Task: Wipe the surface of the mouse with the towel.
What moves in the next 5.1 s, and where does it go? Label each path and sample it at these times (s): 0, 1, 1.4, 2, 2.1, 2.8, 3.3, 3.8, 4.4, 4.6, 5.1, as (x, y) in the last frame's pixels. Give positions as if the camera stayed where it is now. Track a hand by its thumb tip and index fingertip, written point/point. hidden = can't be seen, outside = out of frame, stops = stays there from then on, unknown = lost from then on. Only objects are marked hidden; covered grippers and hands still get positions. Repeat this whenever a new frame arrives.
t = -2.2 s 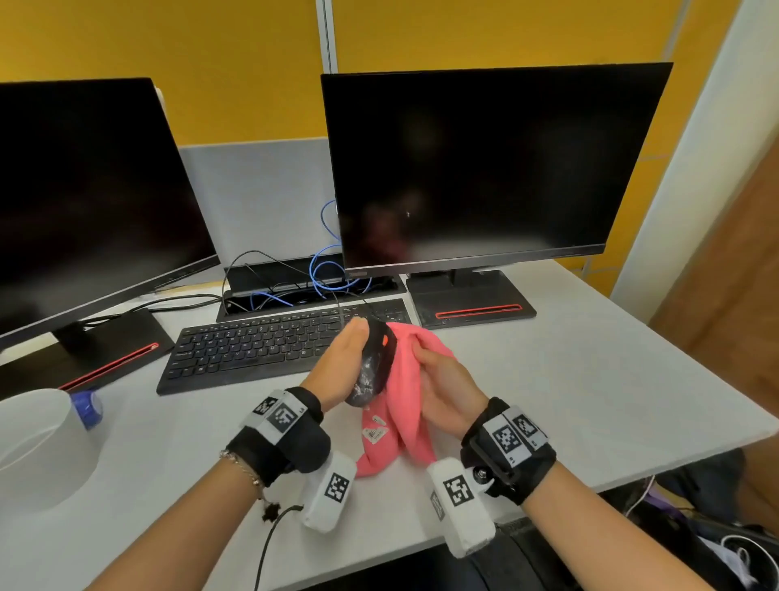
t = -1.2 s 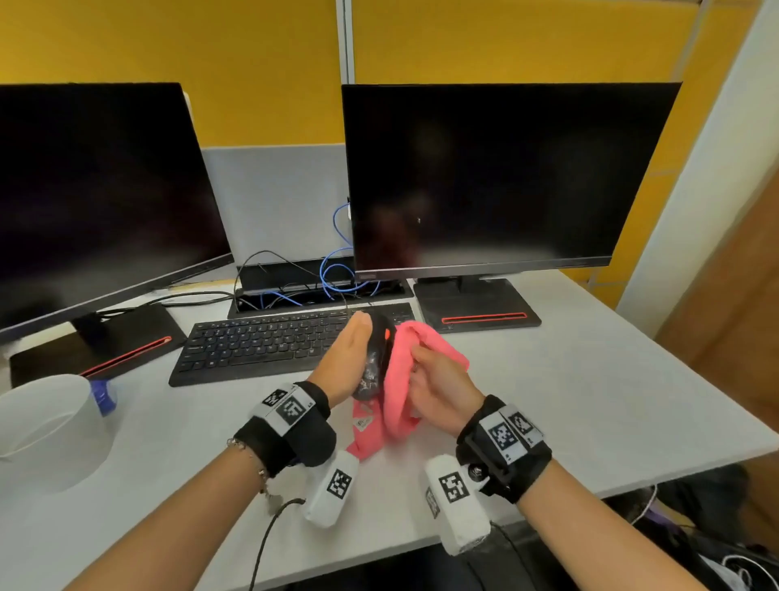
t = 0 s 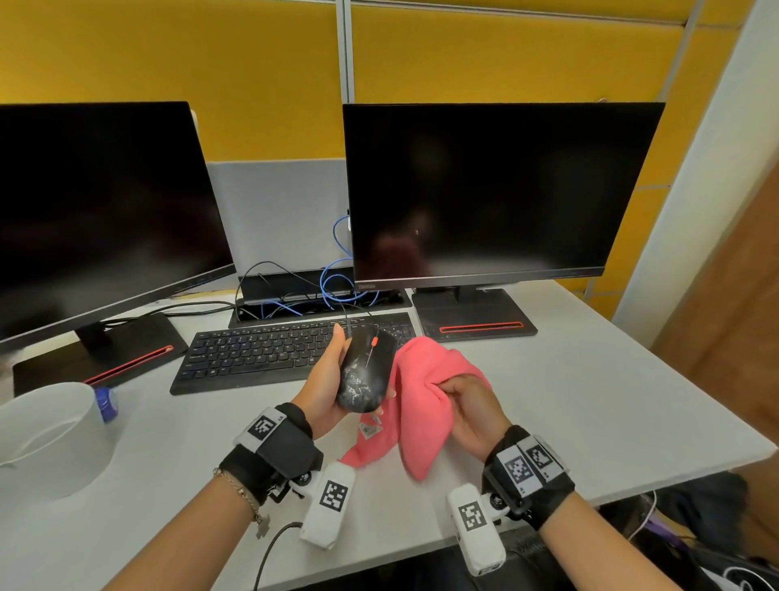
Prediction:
black wired mouse: (366, 368) (364, 385) (365, 385) (361, 390) (364, 395) (372, 411) (373, 404) (372, 411) stops
pink towel: (420, 400) (409, 405) (404, 402) (399, 397) (401, 400) (414, 395) (414, 399) (413, 410) (414, 409) (413, 413) (411, 417)
left hand: (343, 326)/(380, 345) (348, 356)/(390, 375) (367, 368)/(387, 370) (365, 365)/(385, 377) (368, 367)/(386, 380) (375, 384)/(389, 410) (359, 373)/(394, 394) (361, 359)/(409, 396) (353, 367)/(396, 390) (373, 381)/(408, 412) (371, 379)/(403, 407)
right hand: (430, 388)/(415, 374) (400, 371)/(393, 371) (392, 380)/(389, 375) (377, 390)/(376, 369) (376, 381)/(379, 365) (393, 350)/(392, 358) (432, 358)/(423, 384) (399, 387)/(397, 384) (404, 382)/(407, 386) (397, 400)/(398, 392) (392, 406)/(393, 394)

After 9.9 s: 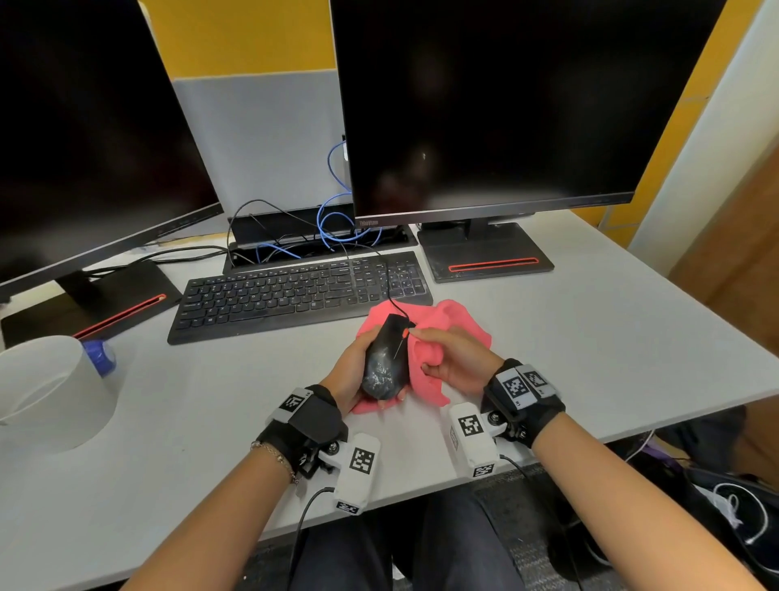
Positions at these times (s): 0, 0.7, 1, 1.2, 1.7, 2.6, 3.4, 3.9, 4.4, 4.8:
right hand: (410, 330)/(402, 334) (405, 328)/(401, 339) (418, 314)/(417, 324) (427, 339)/(433, 339) (408, 334)/(407, 343) (407, 342)/(399, 340) (411, 337)/(412, 341) (405, 342)/(402, 341) (431, 328)/(432, 333) (413, 346)/(403, 346)

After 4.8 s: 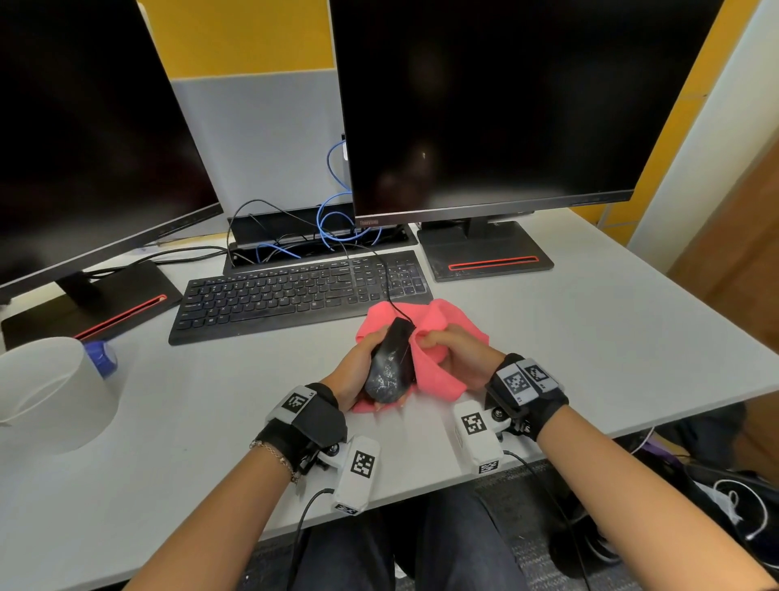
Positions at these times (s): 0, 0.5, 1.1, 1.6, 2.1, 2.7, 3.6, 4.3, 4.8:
black wired mouse: (391, 362) (389, 362) (392, 362) (392, 363) (389, 363) (391, 362) (388, 363) (391, 361) (380, 345)
left hand: (394, 326)/(415, 363) (394, 325)/(414, 355) (394, 325)/(416, 347) (396, 327)/(418, 349) (392, 327)/(415, 350) (393, 325)/(414, 344) (395, 326)/(417, 360) (392, 326)/(416, 348) (367, 314)/(402, 347)
right hand: (414, 345)/(404, 345) (416, 342)/(403, 342) (407, 334)/(410, 335) (415, 340)/(404, 350) (413, 341)/(402, 351) (416, 320)/(406, 341) (409, 336)/(400, 349) (414, 322)/(411, 344) (450, 335)/(452, 328)

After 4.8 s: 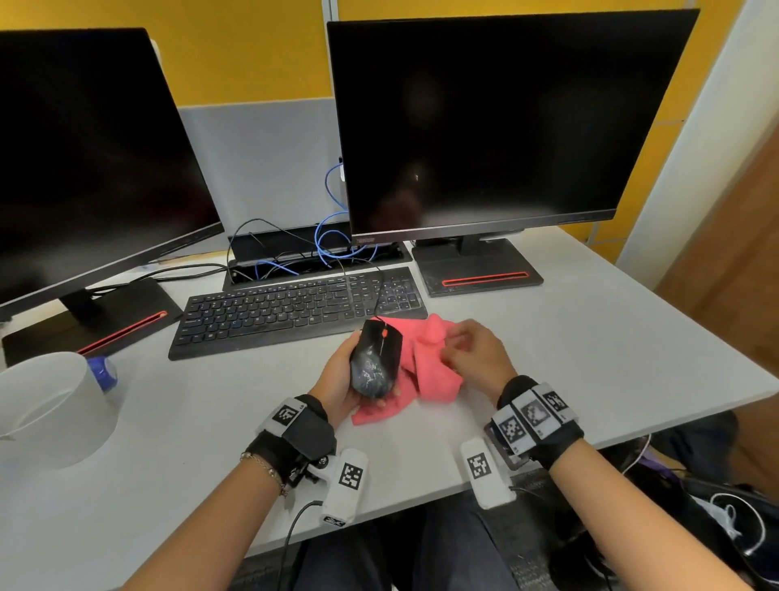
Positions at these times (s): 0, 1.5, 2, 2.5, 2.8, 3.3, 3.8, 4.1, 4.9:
black wired mouse: (376, 358) (441, 341) (443, 336) (429, 331) (428, 327) (439, 308) (428, 327) (427, 332) (420, 336)
pink towel: (421, 363) (402, 371) (400, 387) (399, 408) (388, 393) (371, 348) (385, 361) (375, 365) (377, 370)
left hand: (363, 328)/(397, 360) (409, 351)/(398, 320) (390, 357)/(367, 353) (394, 360)/(365, 380) (369, 315)/(380, 335) (319, 244)/(357, 270) (370, 335)/(392, 344) (347, 322)/(365, 333) (368, 325)/(380, 325)
right hand: (444, 348)/(446, 342) (451, 324)/(429, 332) (458, 321)/(440, 333) (444, 316)/(424, 326) (442, 310)/(422, 320) (457, 294)/(431, 298) (435, 310)/(410, 315) (435, 318)/(408, 333) (424, 316)/(407, 330)

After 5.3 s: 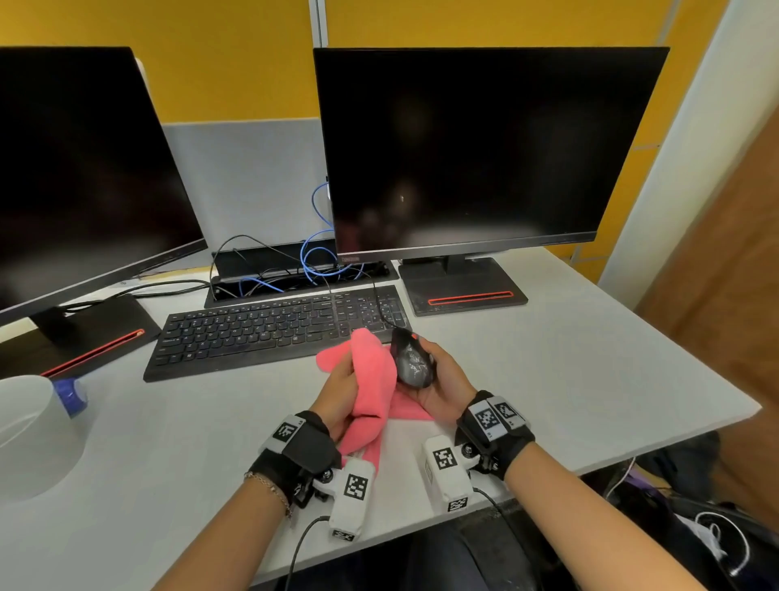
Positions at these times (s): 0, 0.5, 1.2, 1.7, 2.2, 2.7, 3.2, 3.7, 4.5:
pink towel: (372, 389) (377, 386) (379, 385) (389, 391) (391, 388) (381, 385) (385, 387) stops
left hand: (385, 366)/(390, 358) (385, 377)/(393, 365) (377, 375)/(390, 371) (396, 397)/(398, 360) (400, 391)/(405, 353) (372, 377)/(386, 358) (377, 382)/(387, 355) (382, 384)/(393, 369) (387, 388)/(393, 369)

